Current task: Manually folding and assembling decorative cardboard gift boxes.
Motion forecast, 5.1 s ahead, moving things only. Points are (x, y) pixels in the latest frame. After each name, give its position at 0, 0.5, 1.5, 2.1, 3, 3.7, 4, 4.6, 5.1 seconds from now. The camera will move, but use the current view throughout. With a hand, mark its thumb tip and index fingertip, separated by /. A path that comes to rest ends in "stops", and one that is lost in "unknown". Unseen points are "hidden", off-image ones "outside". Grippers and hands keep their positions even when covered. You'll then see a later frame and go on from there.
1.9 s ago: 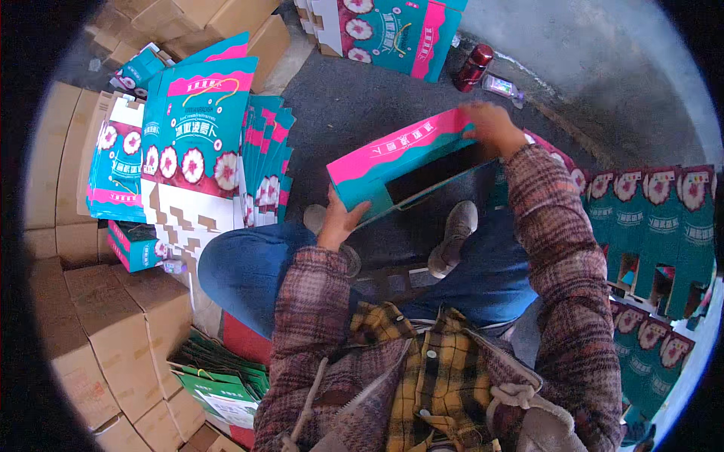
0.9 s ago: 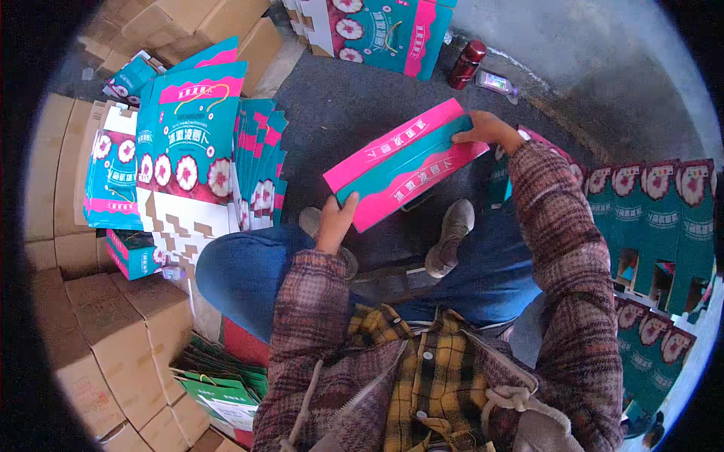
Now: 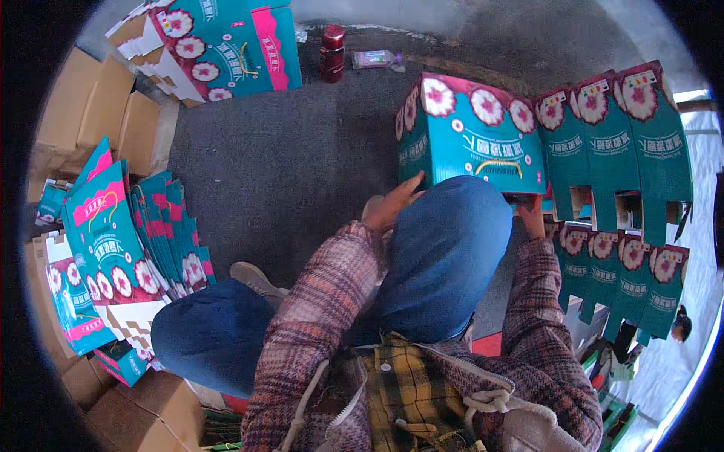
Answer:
teal and pink gift box: (111, 254) (111, 254) (120, 260) (114, 265) (171, 198) (250, 168) (257, 177) (267, 173) (266, 180)
left hand: (424, 193)/(422, 167) (398, 206)/(393, 186) (155, 286)/(159, 278) (134, 303)/(139, 289) (92, 296)/(86, 276) (241, 233)/(187, 173) (232, 207)/(196, 171) (242, 282)/(228, 237) (275, 293)/(255, 250)
right hand: (517, 199)/(529, 181) (511, 213)/(515, 204) (305, 160)/(296, 145) (302, 178)/(293, 165) (335, 124)/(336, 71) (253, 123)/(262, 129) (252, 119)/(259, 130) (293, 80)/(300, 91) (291, 84)/(295, 76)

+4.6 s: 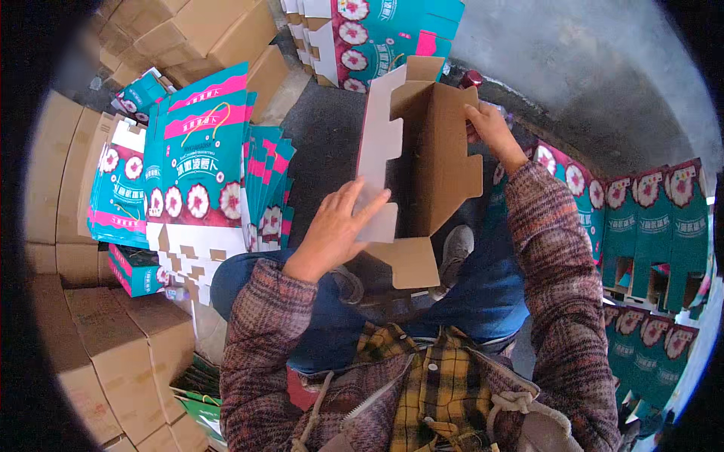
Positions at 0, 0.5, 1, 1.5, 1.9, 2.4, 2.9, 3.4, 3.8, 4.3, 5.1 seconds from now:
teal and pink gift box: (419, 160) (416, 165) (413, 163) (402, 166) (385, 174) (382, 175) (386, 177) (393, 205) (397, 167) (389, 175) (397, 193)
left hand: (364, 236)/(386, 189) (394, 254)/(394, 212) (417, 233)/(422, 207) (418, 241)/(416, 215) (363, 244)/(357, 232) (382, 230)/(361, 204) (370, 227)/(349, 203) (307, 220)/(329, 217) (323, 221)/(328, 203) (319, 225)/(327, 215) (351, 214)/(341, 206)
right hand: (461, 102)/(459, 113) (459, 104)/(458, 100) (454, 106)/(452, 102) (463, 92)/(457, 94) (449, 108)/(434, 130) (426, 183)/(406, 147) (428, 177)/(418, 147) (453, 109)/(450, 135) (479, 96)/(467, 117) (468, 141)/(454, 131) (438, 153)/(452, 157)

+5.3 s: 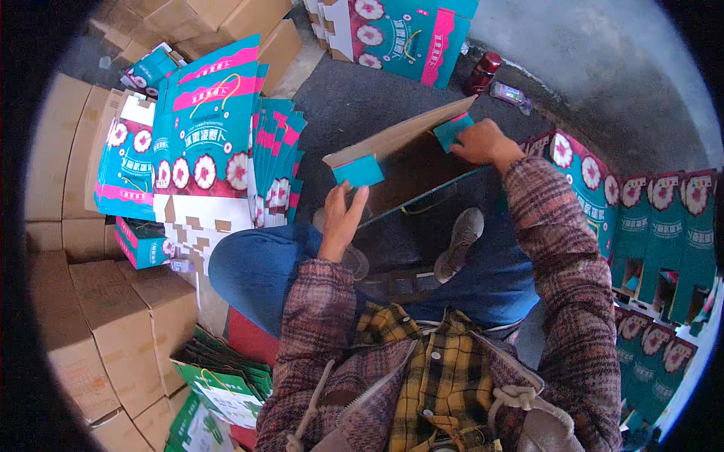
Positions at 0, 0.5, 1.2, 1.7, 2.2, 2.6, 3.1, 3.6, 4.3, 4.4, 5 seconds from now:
teal and pink gift box: (409, 167) (407, 166) (414, 169) (411, 169) (405, 172) (407, 170) (421, 135) (636, 187) (625, 208) (604, 198) (604, 198)
left hand: (363, 189)/(345, 181) (362, 189)/(344, 181) (350, 190)/(348, 188) (356, 195)/(342, 180) (365, 199)/(346, 181) (353, 191)/(347, 187) (371, 181)/(364, 172) (585, 219)/(582, 168) (606, 240)/(593, 216) (572, 237)/(572, 209) (228, 179)/(238, 173)
right hand: (455, 143)/(468, 144) (449, 132)/(458, 136) (463, 111)/(465, 111) (463, 145)/(468, 119) (463, 134)/(467, 136) (461, 156)/(466, 115) (480, 112)/(504, 88) (659, 258)/(656, 243) (654, 286)/(658, 279) (620, 261)/(627, 259) (520, 135)/(509, 118)

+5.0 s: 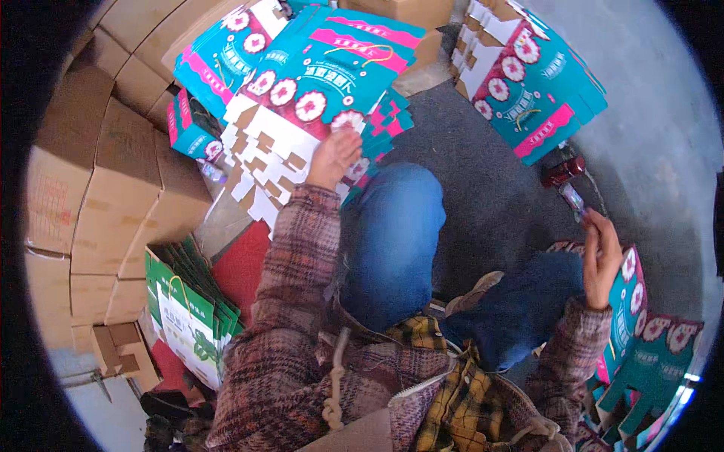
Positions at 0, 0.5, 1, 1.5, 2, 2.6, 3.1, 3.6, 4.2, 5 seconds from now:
teal and pink gift box: (311, 93) (317, 95) (302, 80) (501, 111) (536, 161) (533, 171) (529, 168) (530, 179) (528, 170) (535, 186)
left hand: (348, 125)/(357, 126) (328, 138)/(349, 137) (301, 123)/(312, 124) (419, 93)/(414, 83) (475, 109)/(467, 78) (524, 206)/(508, 141) (458, 193)/(481, 164) (466, 232)/(496, 194) (473, 244)/(492, 207) (503, 257)/(514, 230)
right hand: (598, 227)/(597, 212) (514, 186)/(510, 183) (515, 185)/(511, 181) (601, 171)/(610, 163) (574, 193)/(567, 193) (546, 147)/(534, 152) (569, 153)/(560, 157) (566, 157)/(570, 155) (557, 145)/(569, 120) (566, 157)/(565, 142)

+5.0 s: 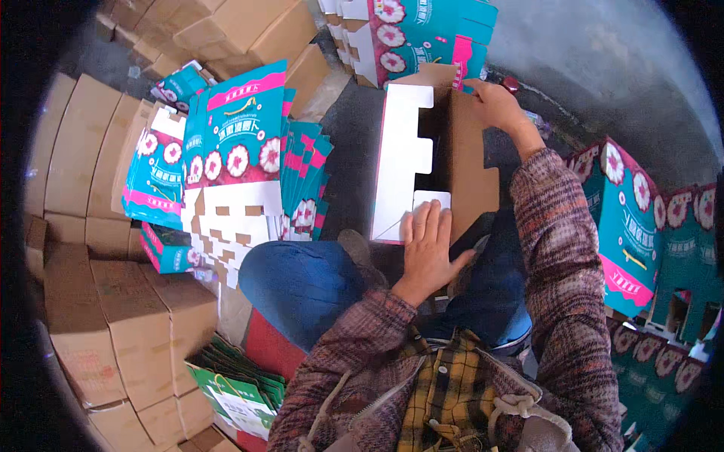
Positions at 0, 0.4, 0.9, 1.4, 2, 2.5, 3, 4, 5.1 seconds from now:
teal and pink gift box: (432, 160) (410, 162) (396, 169) (395, 168) (398, 171) (399, 170) (407, 191) (415, 176) (414, 192)
left hand: (455, 240)/(450, 209) (402, 235)/(406, 212) (388, 220)/(355, 195) (385, 217)/(352, 197) (404, 224)/(387, 199) (406, 223)/(390, 198) (318, 213)/(343, 206) (334, 215)/(345, 209) (368, 211)/(361, 214)
right hand: (474, 93)/(466, 78) (486, 113)/(477, 98) (455, 141)/(452, 109) (439, 141)/(437, 97) (442, 175)/(422, 147) (448, 175)/(429, 146) (467, 98)/(461, 116) (470, 123)/(467, 134) (449, 120)/(458, 129)

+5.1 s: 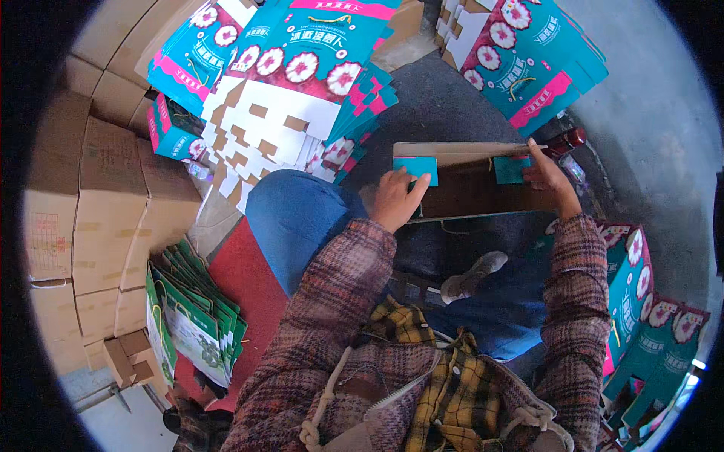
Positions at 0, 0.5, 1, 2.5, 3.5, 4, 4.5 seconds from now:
teal and pink gift box: (473, 181) (471, 183) (463, 185) (461, 188) (643, 302) (646, 303) (649, 300)
left hand: (427, 177)/(411, 176) (424, 178)/(411, 175) (391, 175)/(390, 169) (421, 187)/(408, 184) (595, 335)/(630, 294) (601, 342)/(627, 298) (590, 338)/(598, 321)
right hand: (536, 136)/(529, 147) (533, 144)/(531, 147) (517, 180)/(528, 152) (511, 181)/(523, 176) (631, 387)/(631, 376) (612, 387)/(615, 383) (645, 380)/(657, 382)

